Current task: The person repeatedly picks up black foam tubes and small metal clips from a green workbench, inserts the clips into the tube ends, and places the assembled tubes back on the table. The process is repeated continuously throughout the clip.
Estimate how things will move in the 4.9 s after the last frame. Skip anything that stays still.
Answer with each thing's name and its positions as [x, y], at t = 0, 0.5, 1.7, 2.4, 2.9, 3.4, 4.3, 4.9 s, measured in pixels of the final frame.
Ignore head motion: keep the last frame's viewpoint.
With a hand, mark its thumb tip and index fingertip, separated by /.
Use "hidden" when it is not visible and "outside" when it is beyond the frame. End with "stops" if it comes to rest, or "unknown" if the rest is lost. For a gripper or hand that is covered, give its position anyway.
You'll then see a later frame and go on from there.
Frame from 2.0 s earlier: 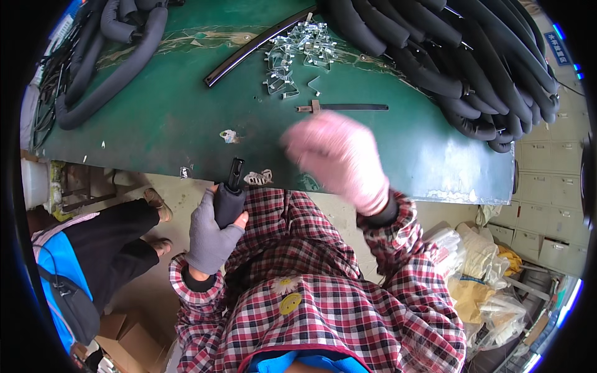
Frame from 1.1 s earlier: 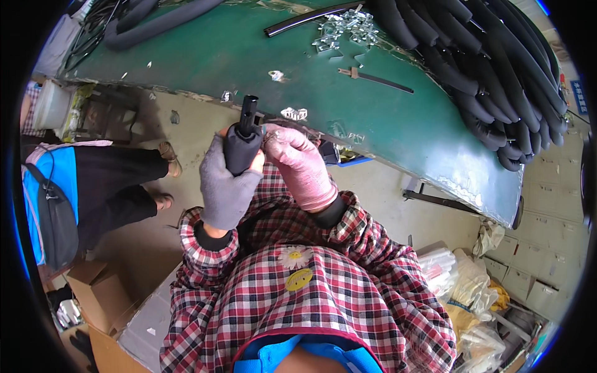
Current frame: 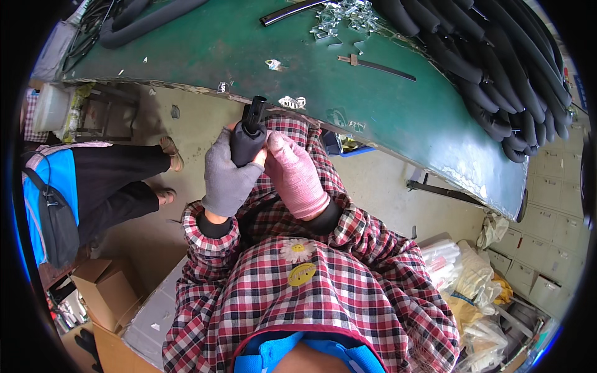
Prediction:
black foam-covered tube: [247, 140] [266, 140] [261, 131] [259, 135] [265, 142] [270, 149] [273, 140] [174, 200]
flat metal tool with black handle: [377, 66] [377, 66] [369, 67] [331, 92] [323, 103] [325, 107] [313, 112] [405, 82]
small metal spring clip: [272, 119] [288, 94] [285, 101] [289, 105] [296, 111] [299, 118] hidden hidden
left hand: [266, 151]/[254, 130] [284, 146]/[265, 122] [266, 138]/[268, 102] [268, 139]/[272, 104] [275, 149]/[280, 109] [275, 152]/[282, 112] [275, 147]/[285, 111] [72, 235]/[80, 150]
right hand: [277, 136]/[259, 135] [305, 84]/[276, 86] [378, 76]/[378, 66] [347, 100]/[336, 91] [334, 106]/[334, 101] [333, 106]/[335, 110] [321, 107]/[334, 110] [268, 195]/[247, 151]

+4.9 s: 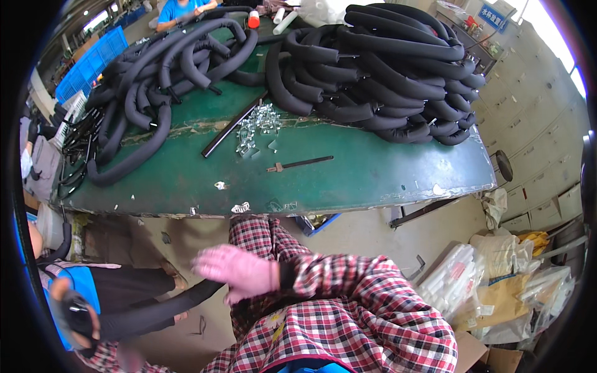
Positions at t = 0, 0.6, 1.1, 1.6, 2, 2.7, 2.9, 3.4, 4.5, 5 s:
black foam-covered tube: [154, 315] [293, 36] [325, 52] [331, 70] stops
black foam-covered tube: [154, 58] [154, 58] [145, 71] [158, 21] [177, 254] [187, 317] [197, 298] [187, 275] [179, 292] [182, 288]
left hand: [79, 335]/[72, 274] [141, 159]/[141, 143] [168, 87]/[152, 77] [147, 53]/[141, 54] [142, 316]/[124, 317] [192, 285]/[167, 264] [213, 286]/[197, 273] [199, 265]/[185, 252] [205, 286]/[186, 268] [208, 287]/[191, 268]
right hand: [229, 299]/[197, 269] [306, 93]/[316, 67] [334, 80]/[346, 55] [295, 115]/[297, 92] [247, 129]/[196, 139] [207, 322]/[196, 313] [211, 317]/[202, 304] [246, 211]/[240, 204] [204, 272]/[195, 268] [209, 270]/[198, 273]

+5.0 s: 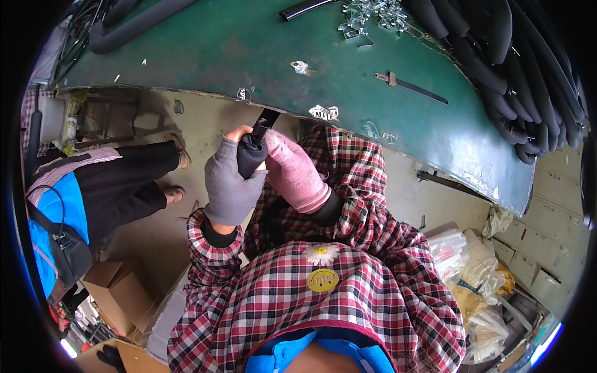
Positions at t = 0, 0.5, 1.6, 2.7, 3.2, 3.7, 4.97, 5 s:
black foam-covered tube: [251, 154] [272, 160] [273, 133] [279, 143] stops
flat metal tool with black handle: [411, 87] [411, 87] [401, 89] [329, 107] [328, 108] [312, 109] [407, 81] [407, 81]
small metal spring clip: [277, 136] [293, 125] [295, 107] [304, 117] [304, 119] hidden hidden hidden
left hand: [261, 157]/[250, 127] [271, 166]/[270, 128] [282, 140]/[284, 100] [285, 148]/[294, 107] [283, 150]/[295, 109] [281, 147]/[295, 106] [280, 154]/[268, 124] [292, 155]/[279, 125]
right hand: [275, 135]/[253, 135] [314, 118]/[278, 115] [410, 95]/[410, 85] [335, 112]/[342, 107] [332, 109]/[342, 106] [312, 111]/[330, 112] [268, 182]/[269, 151] [266, 186]/[268, 152]

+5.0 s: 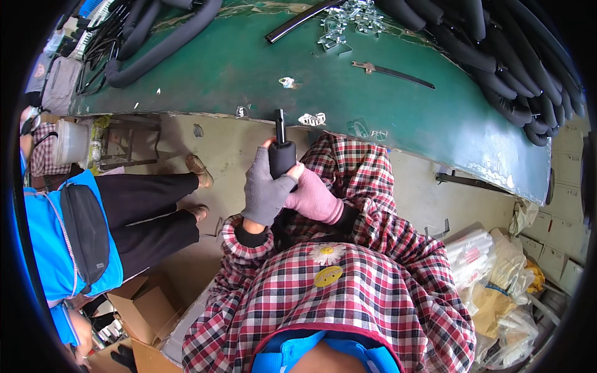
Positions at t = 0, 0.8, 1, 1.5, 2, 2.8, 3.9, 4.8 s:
black foam-covered tube: [282, 159] [267, 197] [272, 173] [259, 159] [257, 156] [274, 169] [298, 158] [289, 138]
small metal spring clip: hidden [349, 59] [340, 71] [323, 105] [285, 149] [286, 151] [306, 131] [306, 114]
left hand: [295, 167]/[279, 140] [291, 182]/[278, 160] [289, 176]/[274, 147] [271, 160]/[264, 143] [278, 157]/[268, 140] [288, 166]/[277, 143] [306, 154]/[297, 133] [303, 138]/[298, 111]
right hand: [273, 200]/[271, 168] [241, 161]/[239, 151] [346, 78]/[340, 69] [342, 92]/[337, 97] [285, 160]/[290, 155] [296, 151]/[276, 147] [319, 122]/[292, 123] [374, 89]/[379, 68]

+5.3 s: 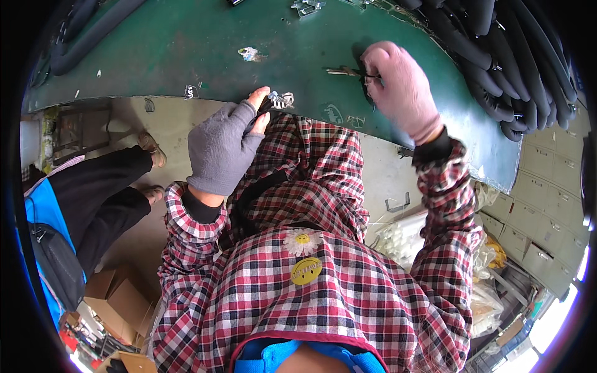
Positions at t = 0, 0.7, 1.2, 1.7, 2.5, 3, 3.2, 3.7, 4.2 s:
black foam-covered tube: [254, 118] [260, 124] [264, 125] [265, 126] [231, 123] [129, 277] [125, 224] [210, 54] hidden
flat metal tool with black handle: [361, 74] [304, 94] [305, 94] [300, 95] [357, 59] [411, 57] stops
small metal spring clip: [272, 96] [278, 103] [279, 108] hidden hidden hidden hidden hidden hidden
left hand: [262, 117]/[263, 87] [268, 126]/[269, 93] [265, 128]/[272, 94] [271, 130]/[273, 95] [236, 123]/[239, 91] unknown
right hand: [372, 74]/[373, 70] [314, 96]/[316, 88] [312, 94]/[318, 88] [305, 98]/[315, 91] [354, 61]/[360, 59] [225, 211]/[200, 184] [249, 179]/[241, 157] [261, 168]/[251, 121] unknown

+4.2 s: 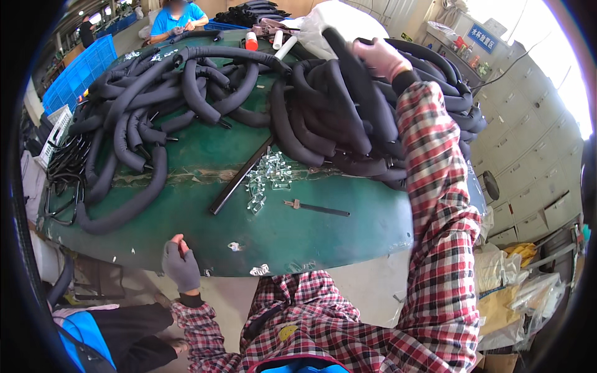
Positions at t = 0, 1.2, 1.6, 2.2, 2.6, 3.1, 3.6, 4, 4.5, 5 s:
black foam-covered tube: [362, 84] [316, 81] [316, 81] [316, 81] [316, 81] [316, 81] hidden hidden hidden hidden
black foam-covered tube: [233, 53] [233, 53] [233, 53] [216, 28] [187, 73] [208, 357] [230, 327] [208, 307] [216, 307] [218, 304]
tangled bunch of metal clips: hidden hidden hidden hidden hidden hidden [243, 205] [242, 209] [258, 223] [253, 209]
left hand: [180, 245]/[178, 238] [177, 264]/[176, 255] [178, 253]/[178, 246] [182, 257]/[179, 250] [149, 280]/[115, 276] [199, 358]/[180, 351] [239, 330]/[218, 308] [218, 311]/[201, 294] [227, 303]/[211, 289] [232, 302]/[215, 288]
right hand: [341, 46]/[345, 47] [164, 67]/[165, 70] [179, 57]/[171, 74] [168, 69]/[163, 77] [281, 195]/[231, 181] [219, 311]/[223, 322] [218, 312]/[224, 306] [242, 216]/[246, 210] [266, 213]/[265, 213] [259, 204]/[255, 203]

